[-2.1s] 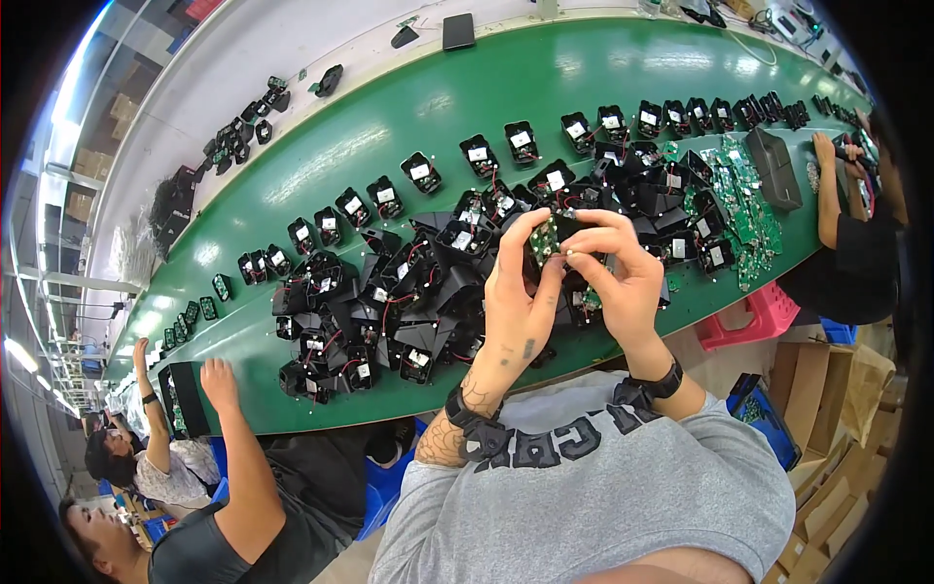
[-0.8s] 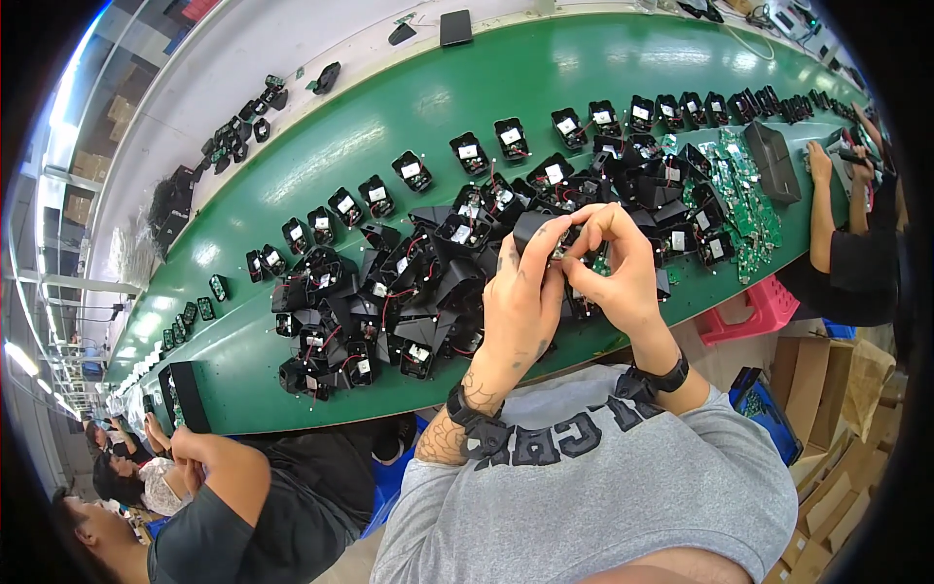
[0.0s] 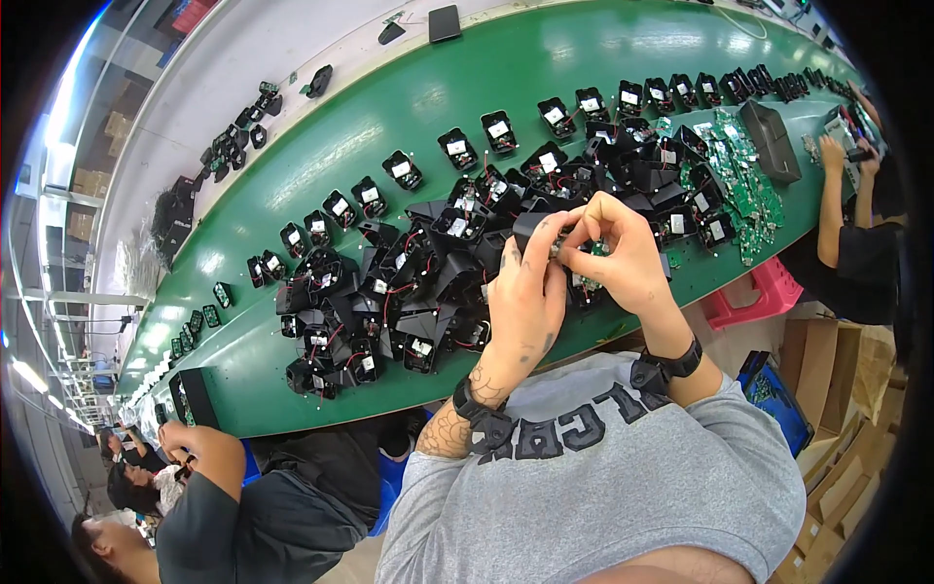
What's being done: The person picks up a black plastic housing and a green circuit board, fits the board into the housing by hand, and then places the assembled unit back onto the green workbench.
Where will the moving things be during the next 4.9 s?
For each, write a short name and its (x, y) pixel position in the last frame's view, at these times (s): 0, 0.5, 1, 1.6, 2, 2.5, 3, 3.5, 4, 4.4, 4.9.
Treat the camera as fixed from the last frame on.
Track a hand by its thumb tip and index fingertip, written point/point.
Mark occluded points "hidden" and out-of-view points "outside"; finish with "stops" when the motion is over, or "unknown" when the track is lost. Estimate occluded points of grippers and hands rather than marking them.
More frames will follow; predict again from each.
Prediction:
black plastic housing: (540, 234) (547, 245) (557, 252) (551, 254) (571, 242) (566, 251) (563, 252) (564, 250) (562, 258) (565, 265) (563, 268)
green circuit board: (558, 247) (549, 242) (592, 241) (561, 259) (581, 247) (573, 253) (568, 253) (565, 251) (562, 258) (565, 264) (563, 268)
left hand: (553, 263)/(556, 220) (564, 265)/(536, 204) (571, 286)/(566, 219) (561, 275)/(546, 216) (589, 270)/(558, 198) (590, 285)/(557, 203) (588, 281)/(551, 198) (586, 280)/(549, 197) (587, 283)/(564, 221) (585, 288)/(563, 225) (586, 285)/(571, 235)
right hand: (571, 256)/(599, 238) (565, 253)/(564, 219) (601, 220)/(598, 207) (565, 250)/(567, 230) (582, 229)/(584, 212) (577, 239)/(577, 218) (579, 241)/(575, 215) (572, 245)/(562, 209) (566, 254)/(551, 218) (562, 266)/(550, 230) (562, 270)/(552, 229)

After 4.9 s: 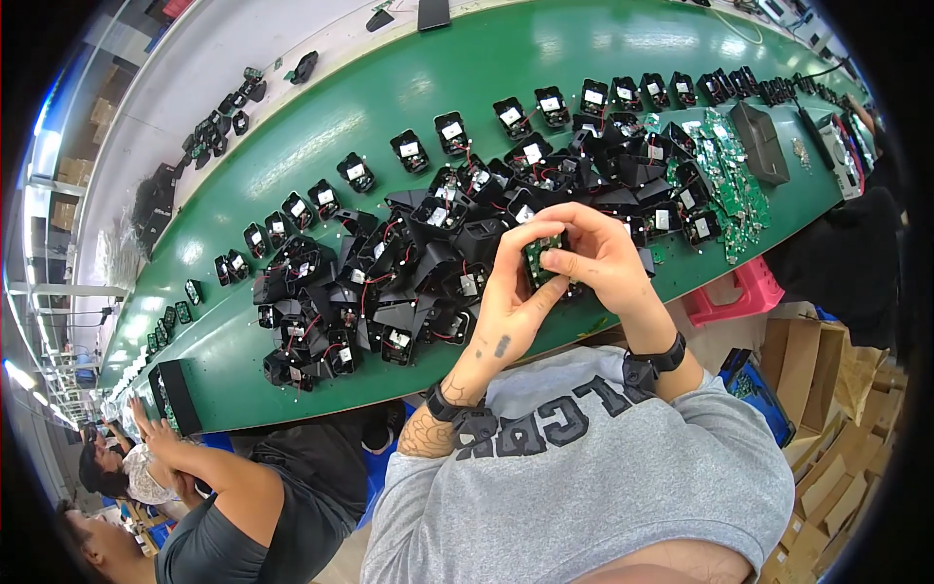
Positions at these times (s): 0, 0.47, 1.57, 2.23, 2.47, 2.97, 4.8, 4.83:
black plastic housing: (546, 261) (536, 259) (252, 255) (194, 298) (195, 297) (190, 299) hidden hidden
green circuit board: (546, 261) (538, 259) (252, 253) hidden hidden hidden hidden hidden
left hand: (569, 280)/(555, 227) (535, 266)/(531, 206) (243, 256)/(257, 250) (192, 302)/(198, 285) (193, 302)/(198, 286) (187, 302)/(190, 283) (286, 240)/(279, 237) (327, 244)/(319, 241)
right hand: (545, 263)/(535, 220) (549, 257)/(525, 219) (737, 177)/(727, 161) (793, 211)/(782, 196) (788, 204)/(777, 188) (777, 205)/(766, 191) (665, 199)/(643, 193) (611, 211)/(585, 205)

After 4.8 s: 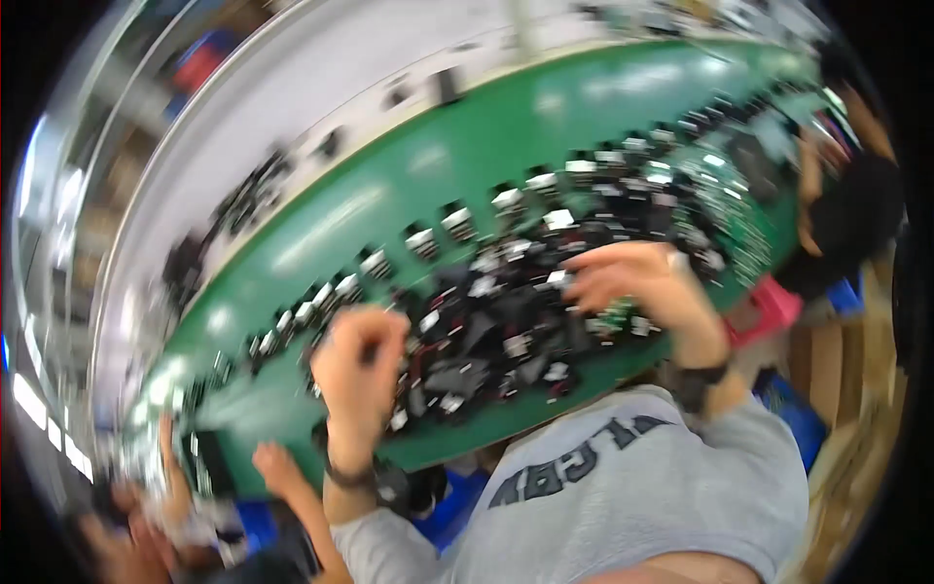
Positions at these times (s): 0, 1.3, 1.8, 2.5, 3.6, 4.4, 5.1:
black plastic housing: hidden hidden (246, 348) (248, 329) (607, 327) (549, 304) (569, 293)
left hand: (378, 323)/(371, 321) (323, 320)/(317, 305) (250, 345)/(245, 343) (249, 337)/(246, 325) (631, 330)/(607, 287) (589, 310)/(564, 261) (594, 296)/(585, 247)
right hand: (637, 271)/(613, 268) (779, 212)/(775, 208) (780, 233)/(776, 225) (752, 203)/(749, 200) (641, 314)/(640, 299) (740, 227)/(745, 216) (631, 267)/(630, 263)

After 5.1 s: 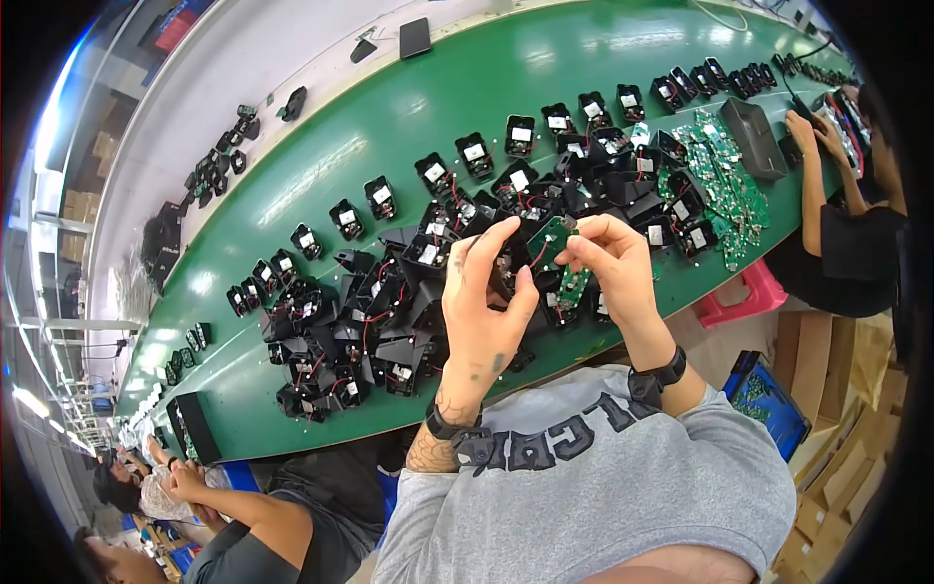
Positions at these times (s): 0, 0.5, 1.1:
green circuit board: (556, 241) (551, 242) (527, 274)
left hand: (525, 273)/(510, 222) (521, 267)/(498, 219) (550, 295)/(514, 224)
right hand: (573, 242)/(573, 237) (570, 262)/(577, 254) (564, 293)/(561, 281)

